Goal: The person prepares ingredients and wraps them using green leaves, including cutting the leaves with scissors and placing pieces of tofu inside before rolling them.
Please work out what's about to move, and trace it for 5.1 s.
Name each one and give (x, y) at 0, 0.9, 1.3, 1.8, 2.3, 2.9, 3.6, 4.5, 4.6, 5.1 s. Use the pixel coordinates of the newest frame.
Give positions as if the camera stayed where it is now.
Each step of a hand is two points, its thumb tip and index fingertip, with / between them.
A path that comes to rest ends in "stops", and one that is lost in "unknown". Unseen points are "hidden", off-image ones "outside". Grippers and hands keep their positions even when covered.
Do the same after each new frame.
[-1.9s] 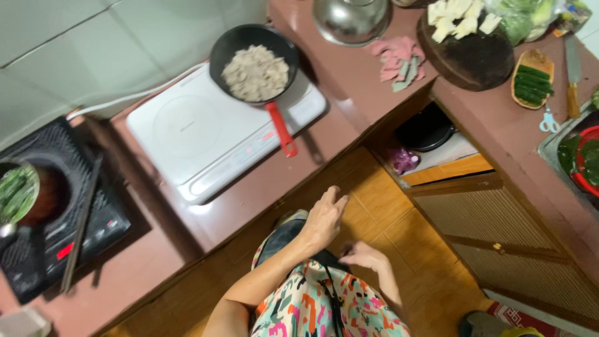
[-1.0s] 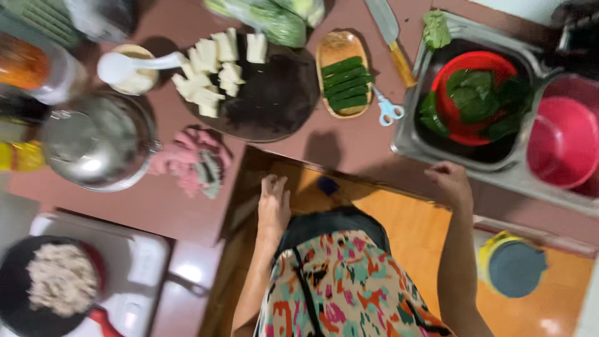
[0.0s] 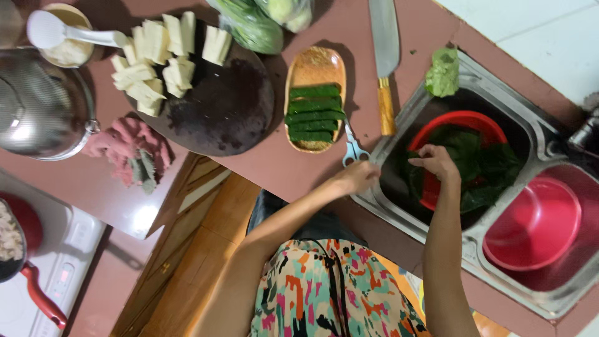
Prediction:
light blue scissors: (353, 147) (353, 147) (353, 147) (353, 147) (361, 162) (368, 174) (366, 178) (345, 142) stops
broad green leaf: (416, 172) (431, 206) (400, 213) (346, 195) (293, 202) (315, 180) (331, 170) (241, 161) (237, 157) (202, 120)
left hand: (372, 177)/(379, 172) (418, 166)/(424, 162) (415, 171)/(421, 168) (375, 164)/(380, 158) (338, 153)/(339, 155) (348, 154)/(350, 148) (349, 153)/(350, 148) (268, 125)/(263, 130) (263, 124)/(258, 128) (230, 123)/(232, 118)
right hand: (411, 161)/(421, 159) (423, 236)/(425, 215) (419, 181)/(433, 160) (398, 162)/(408, 145) (343, 154)/(350, 157) (371, 184)/(376, 186) (367, 191)/(376, 194) (271, 152)/(280, 139) (272, 145)/(276, 132) (268, 111)/(261, 100)

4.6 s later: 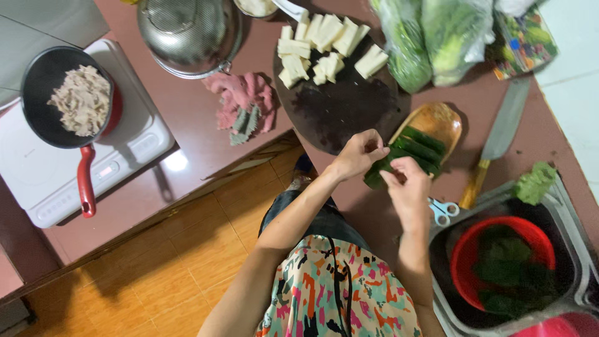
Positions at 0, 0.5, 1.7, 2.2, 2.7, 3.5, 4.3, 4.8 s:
broad green leaf: (379, 173) (360, 122) (350, 112) (345, 102) (347, 112) stops
white tofu strip: (374, 65) (374, 65) (374, 65) (374, 65) (374, 65) (374, 65) (379, 59) (385, 80)
white tofu strip: (368, 58) (368, 58) (368, 58) (368, 58) (368, 58) hidden (376, 67) (379, 80)
left hand: (386, 149)/(378, 149) (357, 130)/(360, 127) (332, 125)/(333, 115) (325, 116)/(329, 108) (313, 148)/(316, 133) (374, 81)/(375, 66) (374, 75)/(377, 69) (381, 78)/(378, 73)
right hand: (382, 170)/(393, 163) (394, 140)/(395, 128) (376, 122)/(390, 112) (375, 104)/(381, 99) (405, 124)/(409, 118) (388, 127)/(393, 123) (382, 83)/(384, 83) (393, 99)/(394, 93)

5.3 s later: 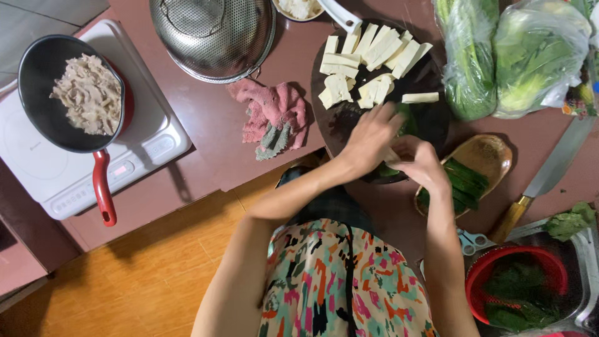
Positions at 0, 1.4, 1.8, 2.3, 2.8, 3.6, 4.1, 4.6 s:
broad green leaf: (396, 140) (392, 141) (393, 140) (393, 130) (386, 132) (388, 130) stops
left hand: (386, 136)/(398, 118) (364, 161)/(378, 154) (366, 152)/(380, 145) (367, 147)/(377, 144) (367, 180)/(383, 159) (381, 167)/(400, 149) (380, 168)/(395, 146) (372, 165)/(392, 137)
right hand: (389, 165)/(390, 148) (383, 178)/(395, 168) (380, 176)/(384, 175) (397, 147)/(399, 143) (394, 144)/(398, 141) (409, 157)/(416, 154) (403, 151)/(411, 143) (395, 151)/(403, 137)

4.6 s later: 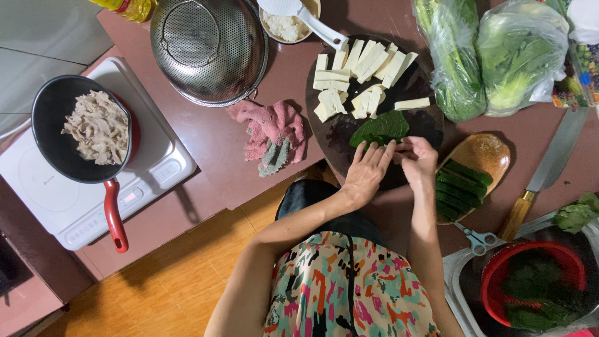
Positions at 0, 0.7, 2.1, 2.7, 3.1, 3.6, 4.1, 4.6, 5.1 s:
left hand: (373, 169)/(389, 140) (353, 144)/(356, 135) (358, 144)/(349, 134) (367, 149)/(367, 145) (370, 168)/(377, 154) (365, 163)/(380, 149) (370, 152)/(379, 145) (368, 149)/(378, 140) (371, 157)/(385, 144)
right hand: (394, 152)/(401, 139) (388, 151)/(398, 139) (386, 152)/(395, 139) (387, 152)/(395, 137) (389, 151)/(399, 134) (385, 166)/(393, 145) (388, 157)/(399, 137) (395, 149)/(397, 141) (395, 154)/(395, 143)

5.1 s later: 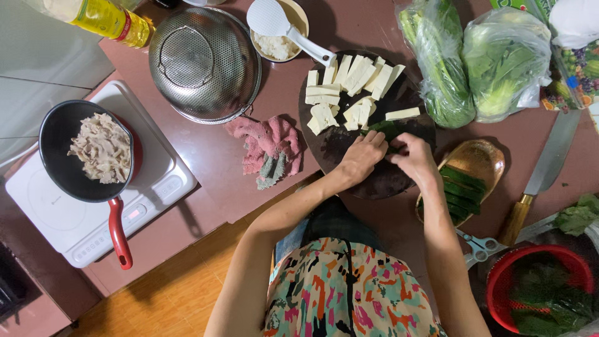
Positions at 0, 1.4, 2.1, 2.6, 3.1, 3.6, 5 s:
broad green leaf: (387, 134) (384, 137) (395, 148) (415, 172) (455, 183) (465, 176) (470, 167)
broad green leaf: (538, 321) (538, 321) (538, 321) (538, 321) (538, 321) (538, 321) (524, 331)
left hand: (368, 160)/(381, 147) (374, 156)/(382, 140) (383, 160)/(391, 135) (408, 182)/(415, 164) (447, 196)/(449, 187) (456, 175)/(469, 164) (448, 156)/(454, 150)
right hand: (393, 156)/(392, 145) (394, 149)/(396, 142) (399, 149)/(401, 134) (422, 173)/(421, 158) (456, 197)/(454, 192) (486, 235)/(486, 224) (529, 321)/(551, 336)

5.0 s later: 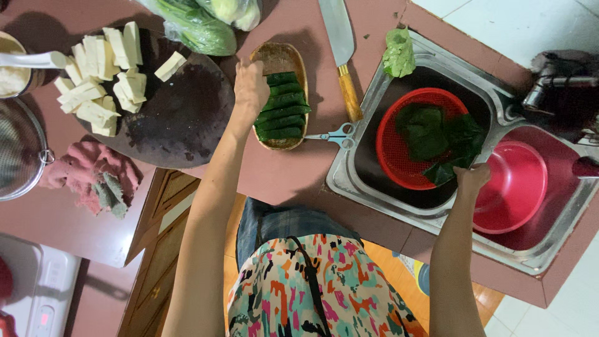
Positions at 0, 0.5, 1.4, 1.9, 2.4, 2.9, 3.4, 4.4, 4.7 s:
light blue scissors: (334, 137) (334, 137) (334, 137) (334, 137) (334, 137) (334, 137) (334, 137) (333, 121) (343, 128)
broad green leaf: (447, 170) (450, 165) (479, 151) (508, 118) (347, 109) (226, 120) (200, 106) (250, 121) (300, 136)
left hand: (262, 79)/(261, 71) (264, 86)/(262, 76) (338, 152)/(341, 143) (336, 152)/(341, 143) (286, 120)/(287, 103) (222, 119)/(220, 108) (194, 102)/(189, 95) (267, 128)/(266, 119) (314, 137)/(317, 127)
right hand: (453, 160)/(475, 160) (457, 168)/(465, 168) (485, 141)/(490, 142) (462, 124)/(475, 116) (365, 117)/(361, 92) (258, 122)/(247, 103) (227, 106)/(223, 94) (341, 124)/(342, 113) (355, 139)/(358, 130)

